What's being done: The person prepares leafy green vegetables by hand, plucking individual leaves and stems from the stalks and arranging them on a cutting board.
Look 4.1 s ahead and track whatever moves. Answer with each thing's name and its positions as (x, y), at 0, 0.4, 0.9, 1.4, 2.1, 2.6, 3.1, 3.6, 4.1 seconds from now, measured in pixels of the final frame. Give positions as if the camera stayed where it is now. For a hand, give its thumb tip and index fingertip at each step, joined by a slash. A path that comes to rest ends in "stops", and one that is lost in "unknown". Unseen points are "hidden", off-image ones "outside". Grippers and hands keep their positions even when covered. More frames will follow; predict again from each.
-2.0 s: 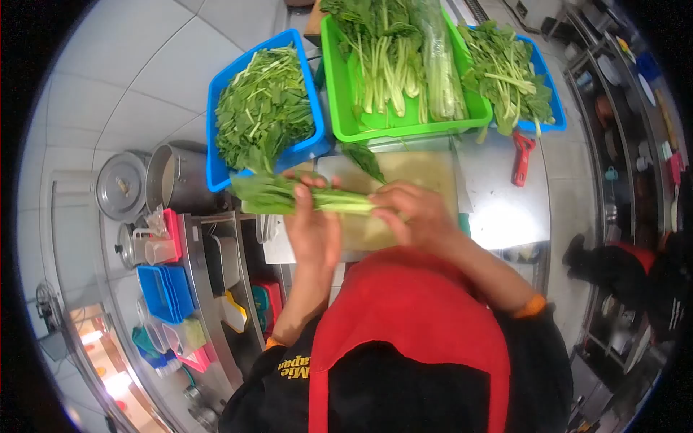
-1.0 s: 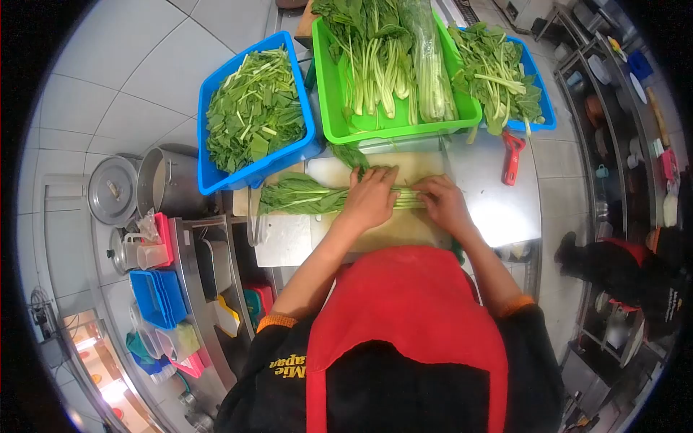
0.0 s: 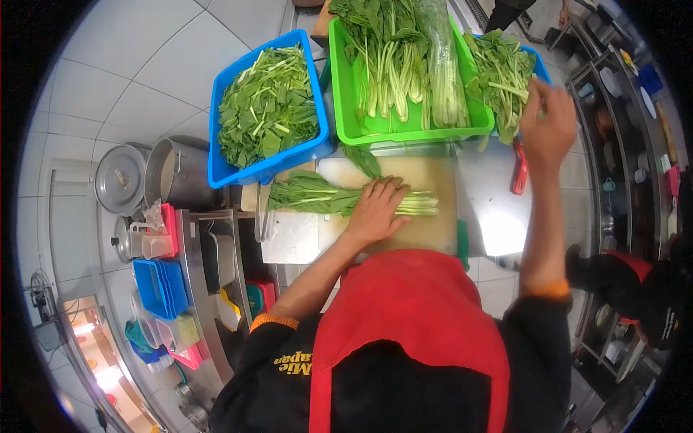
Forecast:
leafy green stalk with pale stems: hidden hidden (386, 57) (380, 109) (400, 172) (334, 153) (311, 172) (296, 192) (312, 162)
small green leaf with stem: hidden hidden hidden hidden hidden (425, 164) (470, 72) hidden hidden
left hand: (409, 211)/(409, 183) (406, 209)/(401, 184) (380, 213)/(393, 191) (373, 176)/(391, 164) (389, 200)/(415, 189) (342, 171)/(355, 158) (298, 174)/(308, 149) (267, 177)/(264, 131) (255, 156)/(309, 101)
right hand: (528, 90)/(532, 79) (408, 205)/(415, 190) (402, 104)/(403, 82) (408, 199)/(415, 169) (408, 170)/(399, 161) (437, 183)/(422, 198) (481, 55)/(480, 48) (398, 231)/(404, 219) (405, 237)/(404, 222)

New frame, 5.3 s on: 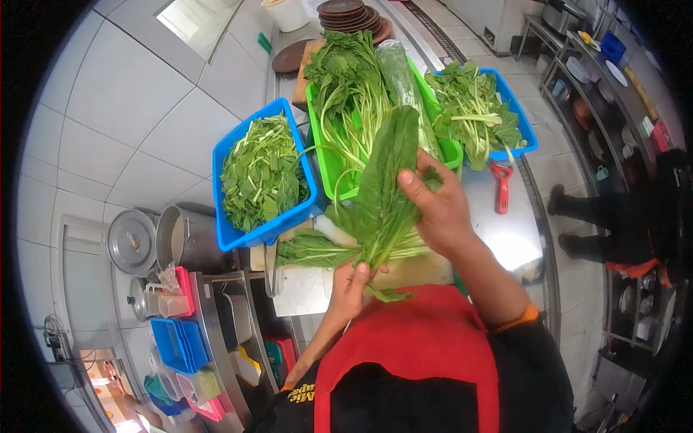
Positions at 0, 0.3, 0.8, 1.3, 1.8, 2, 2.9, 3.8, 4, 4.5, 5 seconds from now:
leafy green stalk with pale stems: (384, 200) (337, 226) (299, 209) (314, 209) (320, 215) (317, 215) (320, 214) (317, 217) (314, 222) (307, 228) (304, 232)
green leaf with stem: hidden hidden hidden hidden hidden hidden hidden hidden hidden (368, 189) (432, 125)
left hand: (365, 260)/(383, 267) (316, 240)/(346, 218) (307, 210)/(290, 190) (317, 222)/(338, 199) (361, 235)/(358, 207) (358, 232)/(357, 211) (361, 243)/(367, 227) (354, 231)/(353, 220) (355, 230)/(349, 218) (325, 230)/(331, 222) (322, 247)/(333, 213)
right hand: (401, 170)/(391, 149) (402, 172)/(390, 159) (371, 242)/(368, 237) (375, 237)/(370, 234) (376, 239)/(379, 232) (374, 236)/(377, 228) (365, 231)/(364, 224) (367, 236)/(368, 224) (370, 240)/(370, 230) (420, 188)/(417, 183) (438, 125)/(443, 117)

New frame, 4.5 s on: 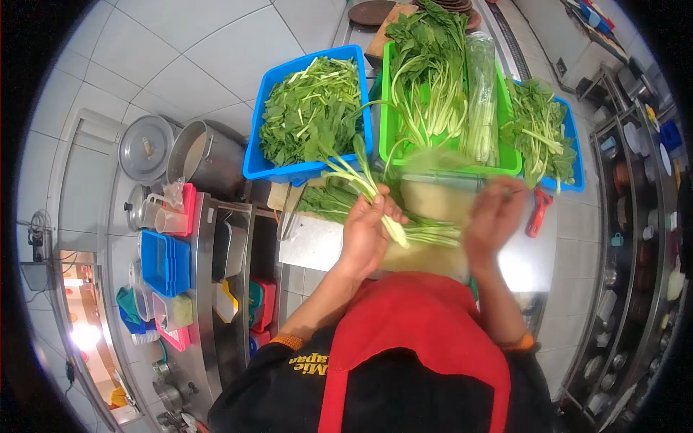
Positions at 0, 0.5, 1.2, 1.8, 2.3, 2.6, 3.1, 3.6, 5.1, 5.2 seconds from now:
leafy green stalk with pale stems: (360, 182) (362, 185) (367, 175) (352, 179) (342, 184) (338, 181) (346, 179) (326, 176) (344, 189) (345, 187)
green leaf with stem: (442, 165) (515, 130) hidden hidden hidden hidden hidden hidden hidden hidden
green leaf with thin stem: hidden hidden (382, 188) (383, 200) (362, 189) (361, 189) (364, 192) (328, 194) hidden hidden
left hand: (379, 190)/(388, 184) (378, 207)/(397, 176) (372, 196)/(381, 187) (384, 195)/(392, 189) (358, 181)/(371, 180) (370, 186)/(375, 181) (385, 191)/(386, 186) (349, 190)/(359, 190) (355, 199)/(365, 146) (369, 207)/(375, 151)
right hand: (493, 184)/(490, 178) (521, 132)/(526, 127) (446, 206)/(432, 206) (429, 217)/(428, 214) (541, 115)/(534, 118) (470, 125)/(472, 108) (398, 199)/(397, 182) (380, 151)/(380, 143) (389, 221)/(396, 205) (386, 224)/(394, 207)

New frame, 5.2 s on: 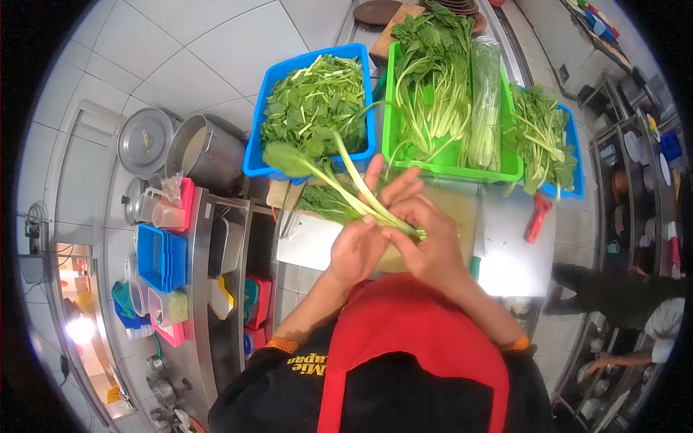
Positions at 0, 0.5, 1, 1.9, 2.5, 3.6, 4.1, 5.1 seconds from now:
leafy green stalk with pale stems: (349, 188) (374, 176) (381, 174) (355, 220) (374, 217) (369, 207) stops
left hand: (373, 210)/(381, 153) (386, 203)/(398, 180) (385, 200)/(393, 191) (342, 202)/(334, 185) (292, 192)/(270, 187) (316, 202)/(311, 201) (313, 189)/(311, 190) (317, 190)/(315, 191)
right hand: (389, 227)/(398, 210) (406, 209)/(413, 197) (409, 206)/(406, 199) (436, 252)/(437, 242) (453, 239)/(457, 231) (379, 210)/(377, 207) (330, 184)/(331, 178) (327, 197)/(328, 193)

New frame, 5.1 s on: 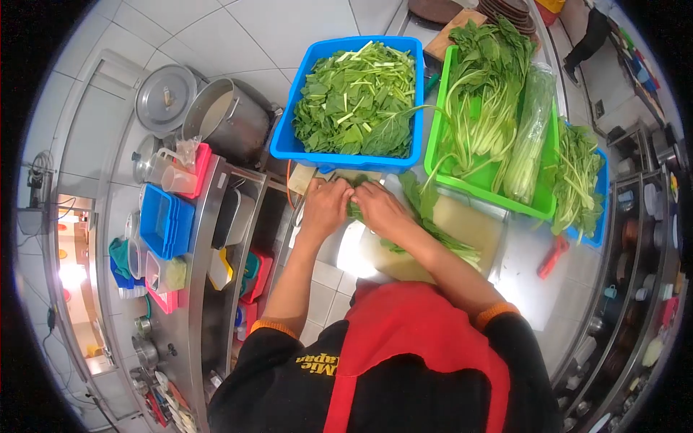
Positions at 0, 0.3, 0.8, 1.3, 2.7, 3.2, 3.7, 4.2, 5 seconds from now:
leafy green stalk with broad leaves: (455, 130) (455, 130) (455, 130) (453, 132) (462, 187) (437, 219) (439, 236) (459, 248) (431, 235)
left hand: (350, 188)/(347, 189) (302, 167)/(310, 177) (380, 211)/(382, 193) (431, 230)/(439, 225) (454, 211)/(462, 215) (428, 262)/(436, 260) (392, 289)/(401, 282) (413, 276)/(414, 272) (392, 264)/(391, 263)
right hand: (359, 197)/(359, 192) (368, 191)/(366, 179) (591, 168)/(581, 157) (462, 155)/(469, 152) (623, 224)/(623, 223) (502, 233)/(495, 230) (468, 209)/(457, 205) (524, 221)/(514, 212) (581, 192)/(581, 190)

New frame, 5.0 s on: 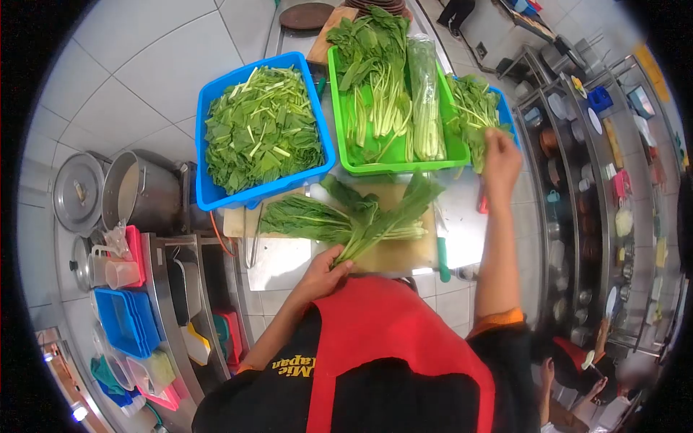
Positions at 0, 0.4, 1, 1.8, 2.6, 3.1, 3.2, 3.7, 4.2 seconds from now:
leafy green stalk with broad leaves: (374, 220) (353, 215) (361, 181) (384, 218) (369, 193) (366, 206) (363, 204) (334, 223) (343, 217)
left hand: (351, 260)/(350, 260) (341, 235)/(352, 226) (365, 178)/(367, 146) (401, 231)/(403, 190) (332, 174)/(305, 144) (366, 216)/(378, 202) (366, 209)/(372, 193) (321, 220)/(323, 204) (270, 214)/(249, 206)
right hand: (488, 130)/(487, 128) (433, 187)/(433, 183) (393, 273)/(389, 261) (421, 235)/(422, 213) (402, 242)/(393, 241) (392, 252)/(384, 256) (390, 255)/(384, 257) (417, 237)/(412, 234) (416, 211)/(418, 202)

